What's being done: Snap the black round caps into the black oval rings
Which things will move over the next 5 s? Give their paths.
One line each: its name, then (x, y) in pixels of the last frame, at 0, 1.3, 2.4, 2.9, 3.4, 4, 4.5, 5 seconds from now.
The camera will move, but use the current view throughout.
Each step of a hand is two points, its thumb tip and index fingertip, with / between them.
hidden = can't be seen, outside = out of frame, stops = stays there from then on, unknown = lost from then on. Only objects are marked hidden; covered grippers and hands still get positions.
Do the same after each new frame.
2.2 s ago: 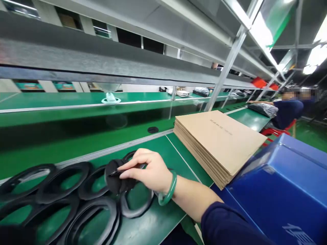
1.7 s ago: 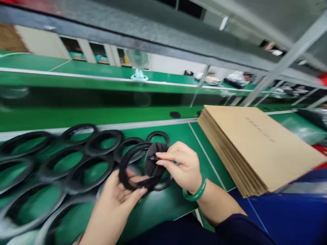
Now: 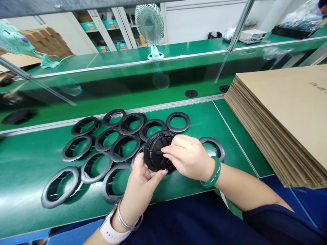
left hand: (166, 168)/(155, 153) (164, 168)/(151, 149) (166, 167)/(150, 148) (163, 166)/(148, 148) (164, 168)/(151, 149) stops
right hand: (167, 151)/(163, 153) (164, 144)/(165, 140) (161, 155)/(153, 152) (167, 139)/(163, 132) (166, 143)/(168, 136) (164, 144)/(164, 139) stops

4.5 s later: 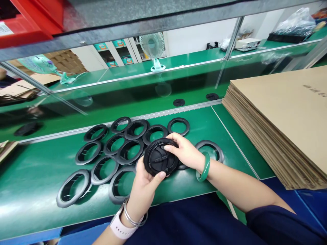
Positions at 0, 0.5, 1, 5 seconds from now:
black round cap: (179, 103) (179, 103) (179, 103) (168, 103)
right hand: (164, 147)/(164, 142) (165, 148)/(166, 143) (159, 160)/(161, 143) (167, 103)/(168, 102)

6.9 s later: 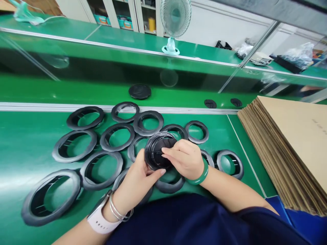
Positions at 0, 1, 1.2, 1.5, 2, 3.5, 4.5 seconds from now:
black round cap: (163, 152) (164, 152) (164, 151) (163, 151) (163, 151) (162, 152) (160, 162)
black oval ring: (161, 151) (162, 152) (161, 151) (161, 151) (161, 151) (162, 152) (160, 162)
left hand: (164, 168)/(156, 153) (164, 168)/(157, 153) (164, 167)/(156, 151) (164, 167)/(156, 151) (163, 166)/(155, 149) (163, 168)/(155, 150) (157, 162)/(151, 150)
right hand: (167, 153)/(162, 152) (167, 153)/(163, 153) (166, 152)/(163, 153) (165, 153)/(163, 153) (170, 152)/(163, 154) (168, 153)/(159, 146) (165, 148)/(168, 147)

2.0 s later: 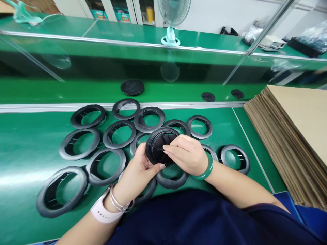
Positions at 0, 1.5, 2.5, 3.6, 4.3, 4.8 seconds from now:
black round cap: (163, 148) (163, 149) (161, 159) (163, 161) (158, 85) (154, 88)
black oval ring: (162, 148) (163, 149) (161, 158) (163, 160) (158, 85) (154, 89)
black round cap: (208, 97) (208, 97) (208, 97) (208, 97) (208, 97) (190, 97)
black oval ring: hidden hidden hidden hidden (142, 118) (149, 129)
left hand: (165, 162)/(157, 145) (164, 165)/(156, 147) (158, 158)/(152, 146) (153, 157)/(153, 141) (136, 133)/(138, 127) unknown
right hand: (171, 149)/(163, 151) (168, 149)/(160, 142) (165, 144)/(169, 144) (165, 159)/(169, 143) (162, 92)/(158, 84) (189, 92)/(191, 92)

